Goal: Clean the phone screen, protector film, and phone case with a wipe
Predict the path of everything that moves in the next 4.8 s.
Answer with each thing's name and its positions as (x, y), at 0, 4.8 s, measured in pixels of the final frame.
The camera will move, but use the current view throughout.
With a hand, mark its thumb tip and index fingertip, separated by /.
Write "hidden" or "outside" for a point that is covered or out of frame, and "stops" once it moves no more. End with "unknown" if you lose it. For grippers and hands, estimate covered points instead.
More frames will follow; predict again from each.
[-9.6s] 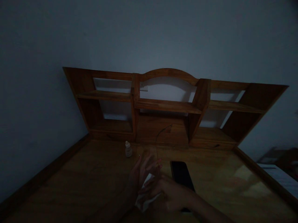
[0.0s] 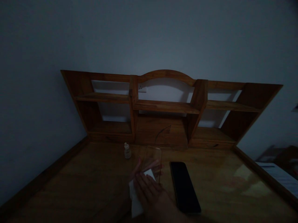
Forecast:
white cleaning wipe: (140, 191) (144, 182)
left hand: (151, 181)/(151, 172) (158, 175)/(153, 166)
right hand: (143, 200)/(133, 184) (147, 199)/(139, 178)

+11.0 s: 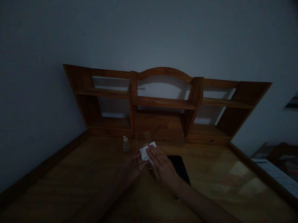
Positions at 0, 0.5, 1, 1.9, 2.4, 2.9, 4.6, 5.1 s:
white cleaning wipe: (148, 152) (141, 163) (140, 165) (147, 156) (152, 150) (156, 143) (146, 168) (158, 145)
clear phone case: hidden (142, 152) (150, 155) (151, 161) (152, 166) (152, 162) hidden (148, 171)
right hand: (153, 164)/(147, 150) (148, 177)/(142, 161) (146, 180)/(140, 163) (148, 169)/(146, 154) (155, 162)/(150, 149) (159, 154)/(154, 142) (157, 170)/(147, 156) (166, 150)/(158, 138)

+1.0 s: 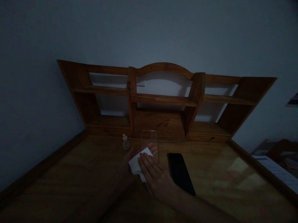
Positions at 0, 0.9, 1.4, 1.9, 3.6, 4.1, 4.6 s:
white cleaning wipe: (140, 163) (147, 154) (151, 149) (155, 141) (146, 167) (157, 144) (159, 146)
clear phone case: (150, 153) (151, 160) (151, 164) (151, 161) hidden (148, 170) (154, 169)
right hand: (146, 178)/(140, 162) (148, 168)/(146, 152) (155, 160)/(150, 147) (159, 152)/(154, 140) (157, 168)/(147, 155) (166, 148)/(157, 136) (164, 139)/(161, 143)

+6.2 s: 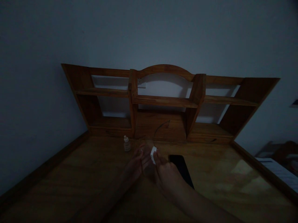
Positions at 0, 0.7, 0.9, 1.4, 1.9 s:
white cleaning wipe: (154, 155) (149, 164) (150, 160) (156, 152) (157, 150)
right hand: (157, 169)/(150, 154) (145, 179)/(140, 163) (147, 174)/(142, 159) (155, 162)/(149, 149) (159, 157)/(154, 148)

